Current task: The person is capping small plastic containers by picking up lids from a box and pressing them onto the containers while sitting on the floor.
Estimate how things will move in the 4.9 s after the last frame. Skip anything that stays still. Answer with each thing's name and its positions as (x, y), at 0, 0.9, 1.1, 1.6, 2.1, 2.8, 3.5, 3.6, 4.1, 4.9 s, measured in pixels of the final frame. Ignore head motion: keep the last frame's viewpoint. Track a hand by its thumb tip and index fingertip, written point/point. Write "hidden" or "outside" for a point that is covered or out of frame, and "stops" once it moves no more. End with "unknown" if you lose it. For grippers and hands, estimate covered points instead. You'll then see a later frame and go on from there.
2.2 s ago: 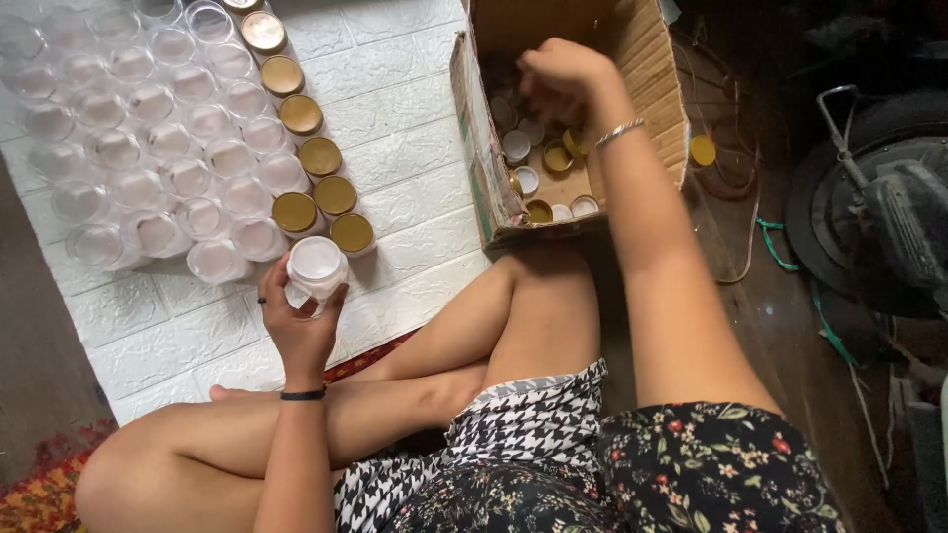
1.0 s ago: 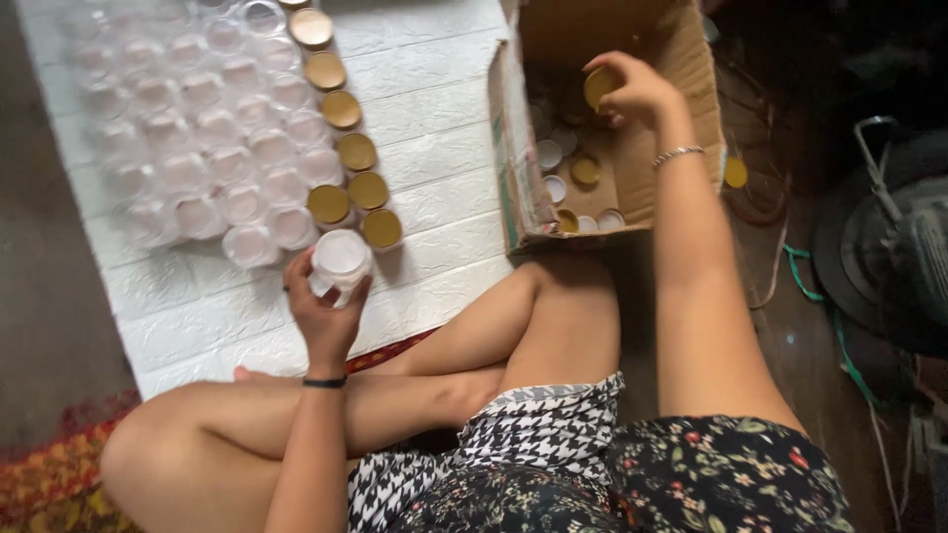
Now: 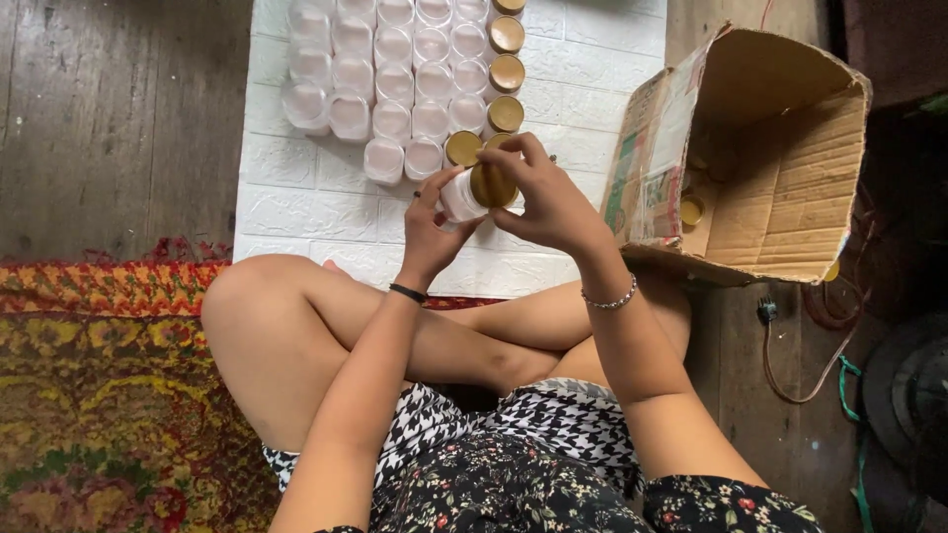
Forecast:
small clear plastic jar: (465, 195) (478, 281) (489, 271) (481, 209) (491, 235) (491, 207) (496, 291) (495, 284) (496, 221) (481, 207)
gold screw lid: (493, 184) (505, 261) (502, 247) (497, 194) (499, 215) (501, 194) (514, 272) (512, 266) (512, 215) (498, 201)
left hand: (488, 220)/(462, 170) (457, 284)/(467, 254) (469, 285)/(490, 239) (500, 238)/(478, 178) (488, 264)/(490, 201) (502, 231)/(481, 174) (464, 311)/(504, 257) (466, 307)/(498, 250) (506, 250)/(494, 193) (482, 242)/(467, 166)
right hand: (498, 213)/(480, 153) (537, 263)/(476, 270) (519, 275)/(474, 264) (462, 225)/(483, 159) (489, 273)/(504, 162) (469, 220)/(502, 171) (507, 325)/(468, 251) (503, 316)/(468, 254) (473, 245)/(492, 187) (464, 232)/(494, 174)

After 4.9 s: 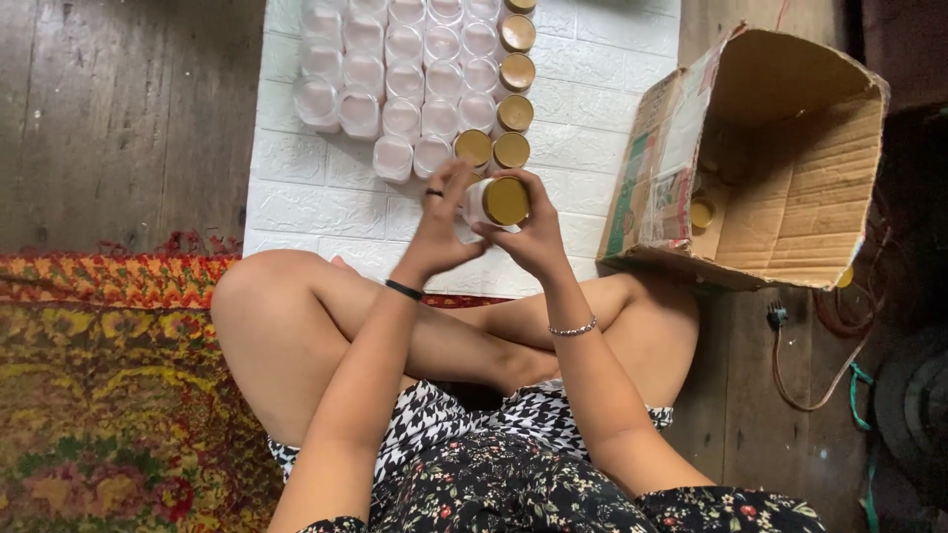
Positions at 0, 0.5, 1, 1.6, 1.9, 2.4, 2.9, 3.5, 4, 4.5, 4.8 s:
small clear plastic jar: (489, 206) (485, 215) (472, 219) (407, 184) (383, 167) stops
gold screw lid: (505, 200) (500, 212) (485, 215) (394, 180) (373, 160) (375, 149) stops
small clear plastic jar: (393, 157) (393, 157) (385, 158) (312, 154) (336, 210) (367, 203) (449, 209) (457, 208) (467, 206) stops
left hand: (489, 241)/(475, 164) (404, 188)/(352, 132) (407, 178)/(372, 144) (367, 161)/(297, 138) (390, 216)/(319, 199) (414, 214)/(346, 192) (448, 224)/(389, 185) (426, 222)/(375, 197) stops
right hand: (471, 231)/(502, 173) (469, 234)/(505, 188) (456, 238)/(490, 192) (390, 207)/(396, 153) (374, 185)/(378, 138) (369, 156)/(379, 140) (540, 158)/(545, 131) (686, 190)/(676, 174) (640, 203)/(651, 174) (638, 199)/(648, 175) (667, 183)/(663, 186)

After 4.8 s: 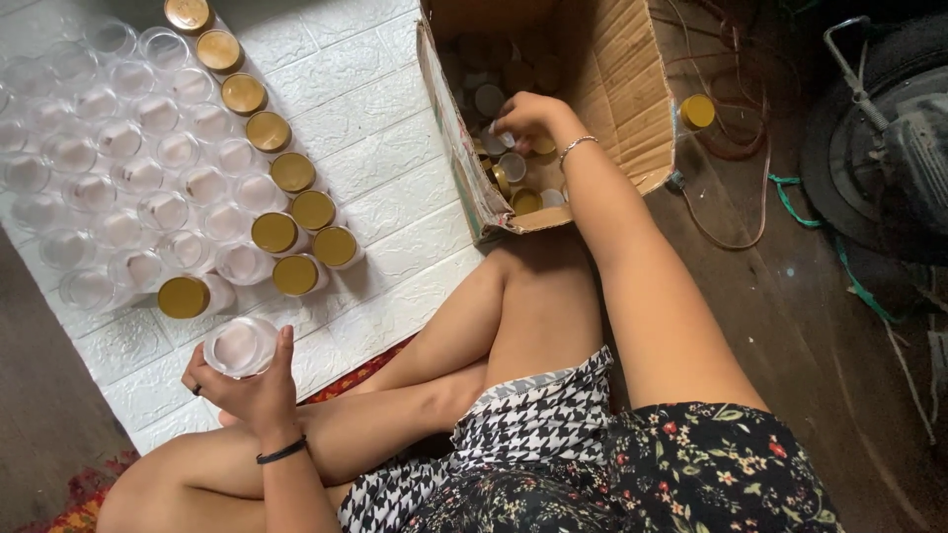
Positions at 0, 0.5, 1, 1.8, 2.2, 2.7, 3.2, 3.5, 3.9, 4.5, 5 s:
small clear plastic jar: (241, 346) (240, 340) (283, 312) (286, 316) (286, 319) (291, 320) (296, 324) (297, 323) (301, 321) (303, 325) (278, 318)
white plastic inner lid: (498, 139) (500, 95) (378, 188) (298, 308) (298, 309) (294, 311) (304, 308) (309, 306) (315, 305) (304, 316) (263, 317)
left hand: (285, 328)/(212, 340) (287, 330)/(211, 329) (314, 321)/(253, 317) (327, 316)/(266, 318) (326, 314)/(265, 319) (328, 313)/(265, 315) (338, 319)/(267, 318) (339, 319)/(268, 319) (342, 319)/(272, 313) (346, 317)/(277, 300) (318, 320)/(251, 297)
right hand: (499, 132)/(500, 134) (510, 96)/(487, 80) (380, 219)/(358, 159) (313, 329)/(271, 300) (319, 329)/(268, 297) (322, 325)/(260, 305) (279, 320)/(290, 237) (286, 318)/(298, 242) (287, 303)/(303, 238) (308, 285)/(313, 246) (498, 122)/(492, 107)

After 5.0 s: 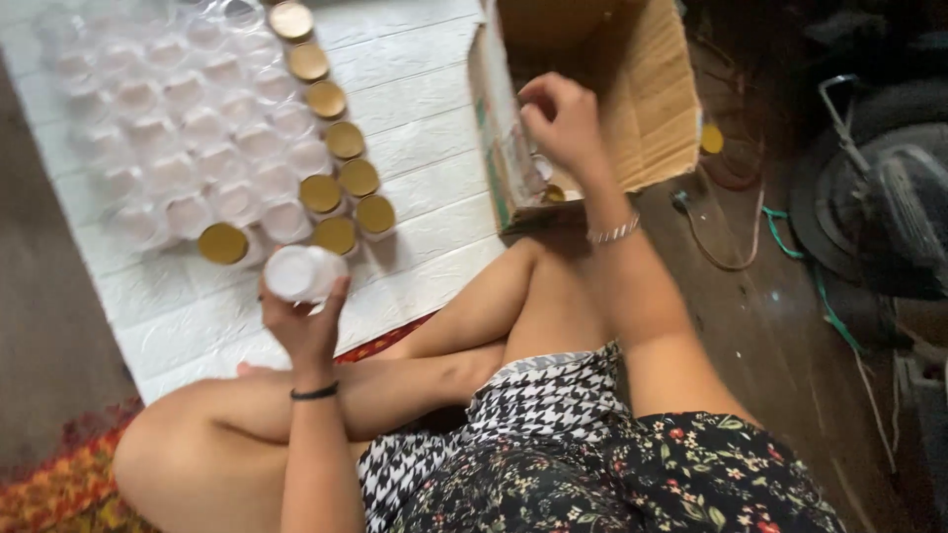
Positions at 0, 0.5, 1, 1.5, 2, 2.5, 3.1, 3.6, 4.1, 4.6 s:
small clear plastic jar: (307, 275) (286, 281) (281, 290) (287, 280) (340, 259) (364, 279) (360, 290) (359, 285) (357, 278) (349, 286)
white plastic inner lid: (293, 272) (270, 282) (263, 293) (275, 277) (338, 250) hidden hidden hidden hidden hidden
gold screw lid: hidden hidden hidden (557, 92) (388, 203) (346, 267) (348, 273) (354, 273) (357, 266) (344, 275)
left hand: (344, 282)/(283, 253) (324, 281)/(246, 264) (329, 284)/(238, 272) (326, 282)/(247, 272) (364, 279)/(304, 250) (372, 308)/(339, 248) (375, 309)/(341, 245) (381, 310)/(341, 252) (379, 302)/(338, 248) (374, 308)/(328, 253)
right hand: (531, 112)/(526, 98) (564, 147)/(570, 122) (541, 164)/(547, 122) (552, 107)/(561, 82) (385, 244)/(376, 177) (352, 312)/(322, 245) (363, 312)/(319, 255) (361, 326)/(331, 203) (334, 311)/(328, 224) (354, 315)/(319, 246)

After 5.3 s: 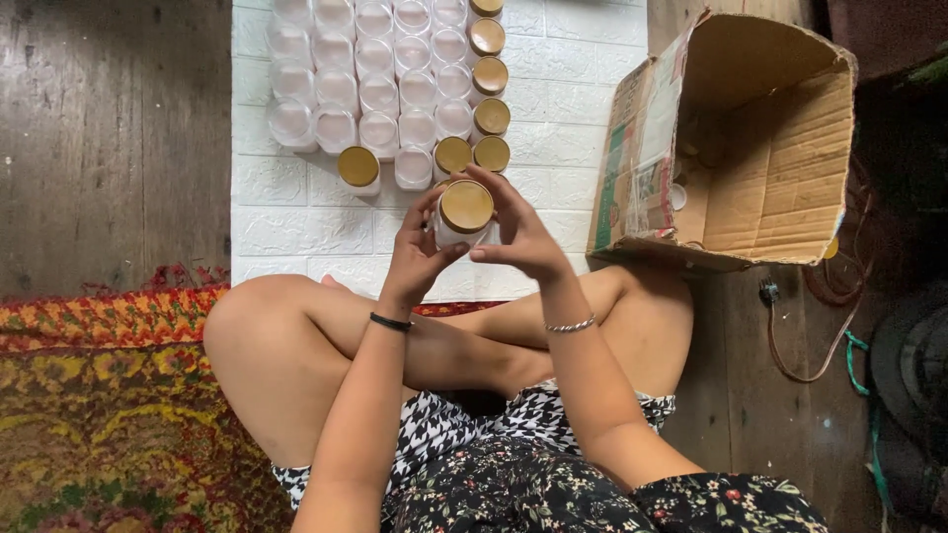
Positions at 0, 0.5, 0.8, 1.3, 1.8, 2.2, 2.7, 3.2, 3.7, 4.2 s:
small clear plastic jar: (459, 224) (466, 231) (454, 213) (469, 240) (465, 225) (358, 202) (353, 209) (348, 209) (374, 201) (409, 167)
gold screw lid: (467, 204) (475, 215) (467, 198) (478, 227) (477, 212) (351, 188) (348, 197) (339, 197) (374, 187) (404, 158)
small clear plastic jar: (413, 169) (413, 169) (413, 169) (413, 169) (413, 169) (413, 169) (408, 171) (406, 210) stops
left hand: (473, 245)/(444, 186) (471, 261)/(453, 198) (472, 239)/(436, 186) (474, 271)/(466, 204) (481, 254)/(457, 191) (395, 203)/(331, 183) (387, 202)/(325, 193) (380, 204)/(319, 195) (406, 202)/(350, 181) (386, 224)/(335, 190)
right hand: (463, 268)/(469, 167) (464, 262)/(446, 190) (441, 237)/(455, 171) (456, 275)/(443, 211) (445, 248)/(450, 190) (428, 189)/(428, 149) (404, 191)/(405, 159) (405, 226)/(399, 196) (365, 234)/(370, 134) (411, 186)/(380, 135)

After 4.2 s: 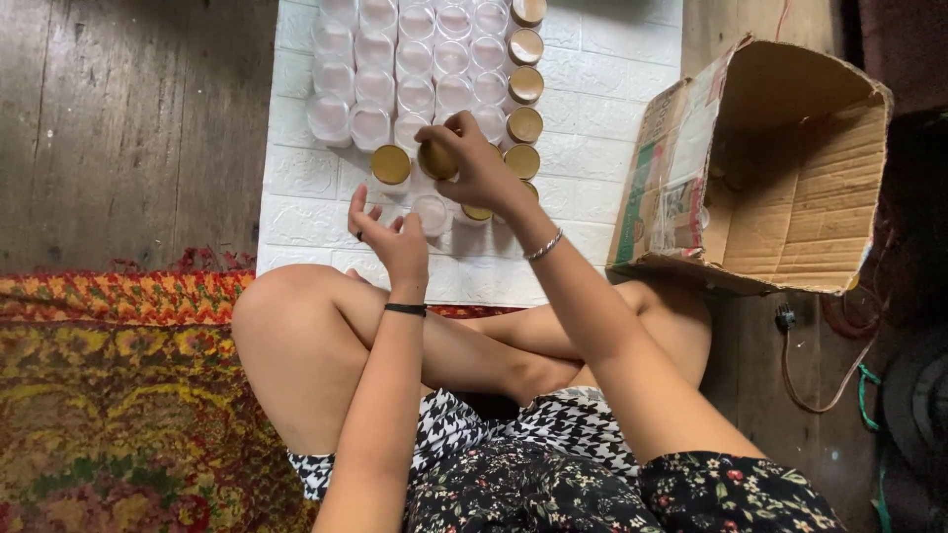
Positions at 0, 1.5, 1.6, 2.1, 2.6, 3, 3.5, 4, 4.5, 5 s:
small clear plastic jar: (430, 215) (426, 220) (426, 215) (497, 211) (486, 211) (482, 210) (475, 214) (478, 214) (480, 215) (488, 214)
white plastic inner lid: hidden hidden hidden hidden hidden hidden hidden hidden (692, 189) (706, 173)
left hand: (413, 221)/(367, 185) (401, 214)/(391, 194) (417, 230)/(410, 187) (507, 242)/(476, 174) (502, 241)/(471, 191) (491, 238)/(467, 191) (490, 241)/(457, 196) (492, 241)/(460, 195) (494, 243)/(461, 198) (496, 243)/(467, 192)
right hand: (442, 186)/(417, 134) (434, 241)/(412, 195) (436, 241)/(417, 187) (494, 243)/(501, 165) (716, 167)/(722, 146) (716, 187)/(700, 174) (645, 209)/(658, 181) (665, 195)/(671, 178) (685, 180)/(681, 174) (704, 190)/(700, 165)

